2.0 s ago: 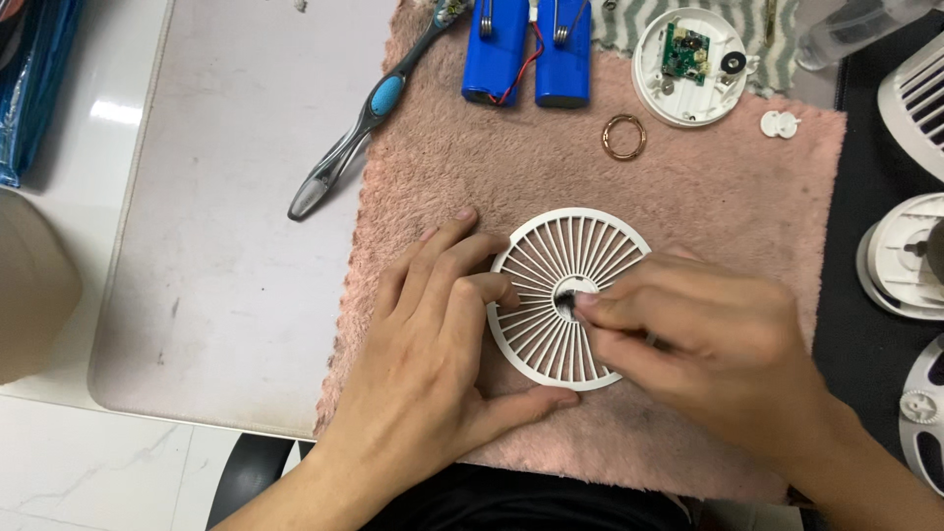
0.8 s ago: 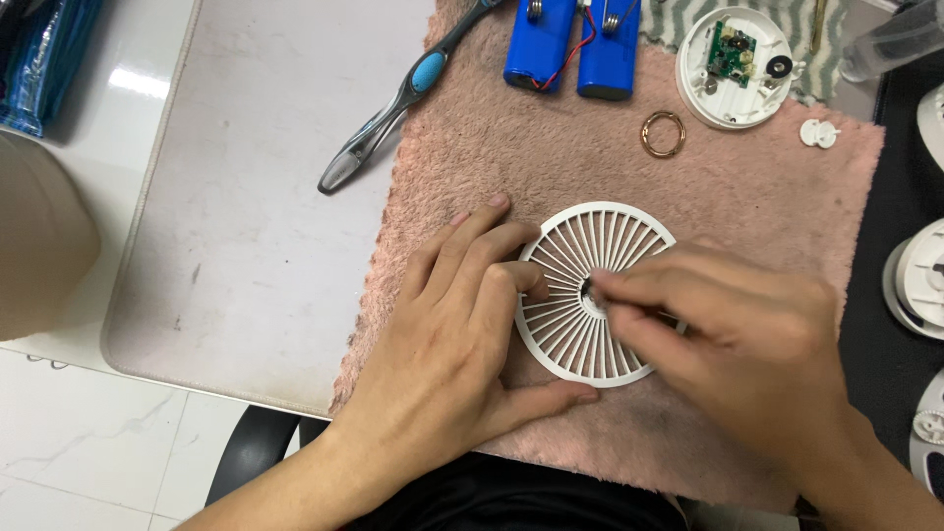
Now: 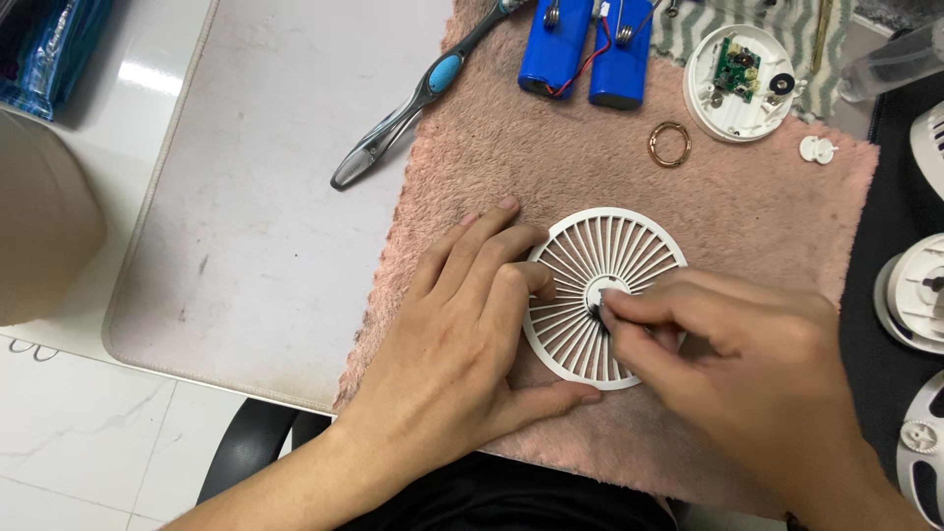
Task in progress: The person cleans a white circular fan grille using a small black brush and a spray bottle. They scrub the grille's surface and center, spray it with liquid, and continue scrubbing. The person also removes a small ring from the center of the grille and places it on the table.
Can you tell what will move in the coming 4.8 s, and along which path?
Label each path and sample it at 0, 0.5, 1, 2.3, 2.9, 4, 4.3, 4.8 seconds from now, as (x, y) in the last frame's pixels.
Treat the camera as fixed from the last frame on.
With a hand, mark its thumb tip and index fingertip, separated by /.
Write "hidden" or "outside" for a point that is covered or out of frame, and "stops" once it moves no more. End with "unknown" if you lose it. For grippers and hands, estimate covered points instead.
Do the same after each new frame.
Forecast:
white circular fan grille: (608, 298) (617, 298) (620, 296) (630, 291) (632, 288) (632, 285) (644, 287) (654, 303)
small black brush: (608, 314) (642, 279) (628, 222) (698, 220) (696, 223) (680, 262) (698, 250) (725, 246)
left hand: (603, 395)/(543, 290) (610, 393)/(563, 282) (609, 395)/(595, 290) (618, 395)/(600, 289) (618, 387)/(612, 283) (631, 383)/(587, 305) (628, 389)/(674, 238) (696, 393)/(638, 259)
right hand: (614, 310)/(617, 311) (642, 287)/(641, 262) (640, 230)/(635, 224) (703, 244)/(696, 208) (685, 230)/(700, 206) (682, 269)/(683, 275) (706, 254)/(699, 263) (725, 248)/(733, 251)

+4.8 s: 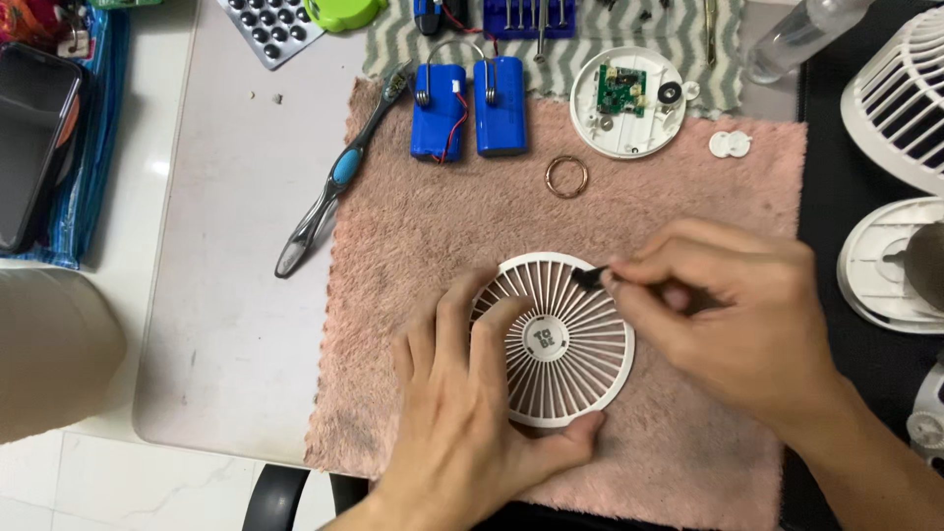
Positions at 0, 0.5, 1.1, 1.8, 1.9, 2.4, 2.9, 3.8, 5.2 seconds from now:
white circular fan grille: (546, 339) (548, 341) (558, 344) (580, 351) (580, 351) (594, 355) (619, 359) (623, 358) (648, 355)
small black brush: (602, 274) (593, 296) (603, 277) (603, 284) (601, 296) (623, 280) (626, 319) (645, 310) (667, 331)
left hand: (602, 420)/(521, 301) (577, 461)/(556, 290) (566, 450)/(544, 280) (572, 457)/(583, 283) (566, 455)/(592, 282) (606, 464)/(581, 295) (675, 452)/(584, 310) (614, 467)/(615, 265) (682, 456)/(658, 277)
right hand: (605, 275)/(608, 279) (598, 300)/(590, 308) (608, 280)/(608, 277) (610, 302)/(596, 294) (609, 308)/(599, 306) (621, 283)/(619, 270) (632, 330)/(613, 315) (651, 313)/(636, 314) (674, 331)/(677, 330)

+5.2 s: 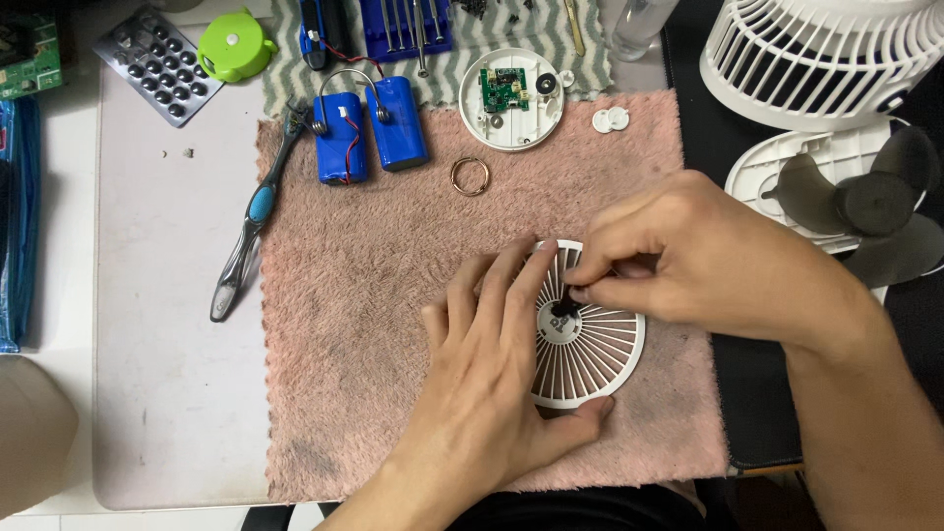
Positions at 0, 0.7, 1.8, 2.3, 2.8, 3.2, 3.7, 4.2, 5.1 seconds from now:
white circular fan grille: (559, 323) (505, 323) (515, 326) (520, 326) (529, 322) (545, 325) (550, 319) (507, 321) (481, 329)
small black brush: (571, 298) (510, 239) (523, 296) (545, 281) (570, 259) (566, 289) (569, 276) (555, 219) (501, 303)
left hand: (611, 412)/(549, 249) (593, 433)/(451, 254) (544, 425)/(469, 253) (547, 444)/(469, 244) (535, 432)/(523, 234) (586, 418)/(504, 246) (572, 426)/(522, 240) (541, 424)/(467, 223) (496, 427)/(422, 251)
right hand: (577, 296)/(580, 295) (504, 243)/(497, 227) (528, 298)/(514, 286) (554, 284)/(544, 281) (572, 268)/(570, 260) (571, 295)/(578, 293) (577, 284)/(572, 273) (552, 225)/(550, 199) (512, 303)/(495, 290)

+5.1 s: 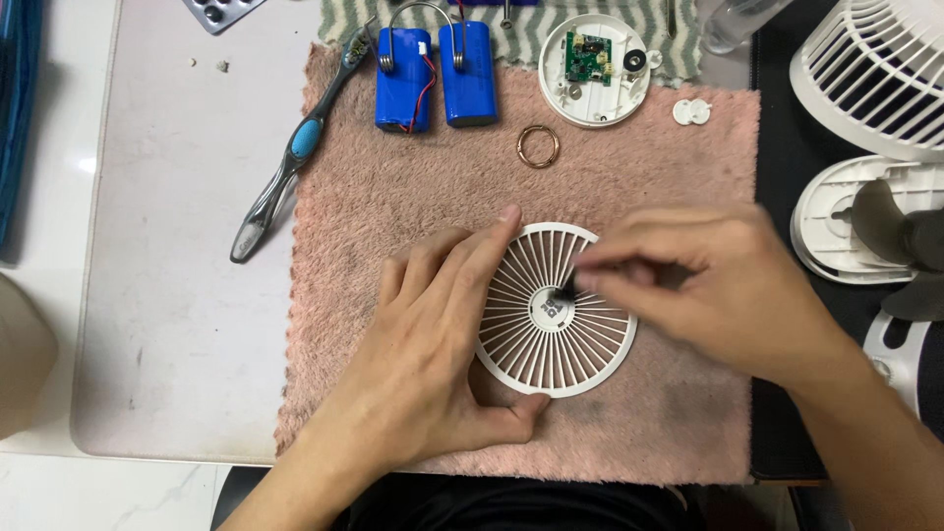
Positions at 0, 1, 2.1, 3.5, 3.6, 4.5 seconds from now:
white circular fan grille: (552, 310) (583, 319) (571, 315) (593, 315) (596, 308) (604, 305)
small black brush: (572, 285) (631, 263) (604, 265) (625, 320) (654, 283) (614, 317)
left hand: (545, 412)/(507, 216) (578, 435)/(587, 223) (641, 409)/(522, 240) (636, 408)/(566, 230) (658, 389)/(558, 228) (621, 409)/(550, 228)
right hand: (584, 287)/(569, 270) (647, 273)/(640, 259) (608, 267)/(608, 258) (637, 329)/(632, 310) (663, 290)/(670, 268) (611, 332)/(613, 324)

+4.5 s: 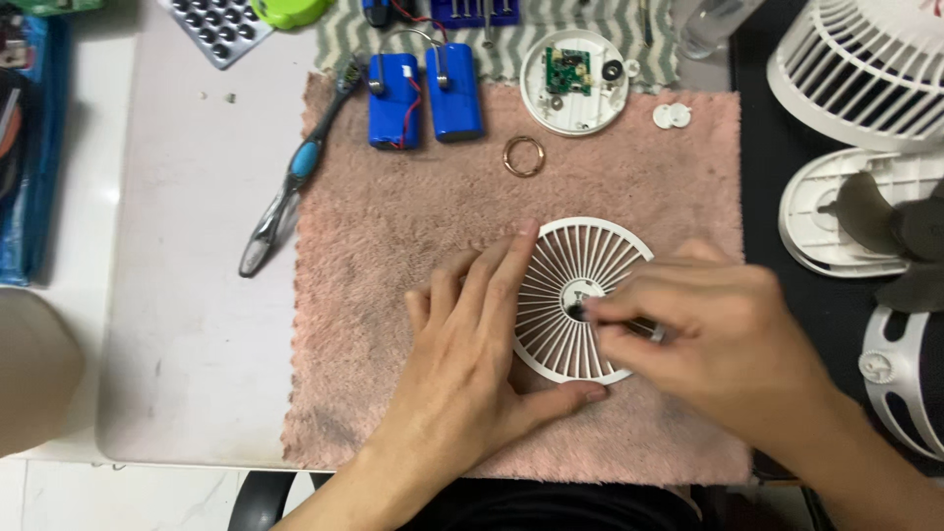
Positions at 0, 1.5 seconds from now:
left hand: (605, 401)/(526, 228) outside

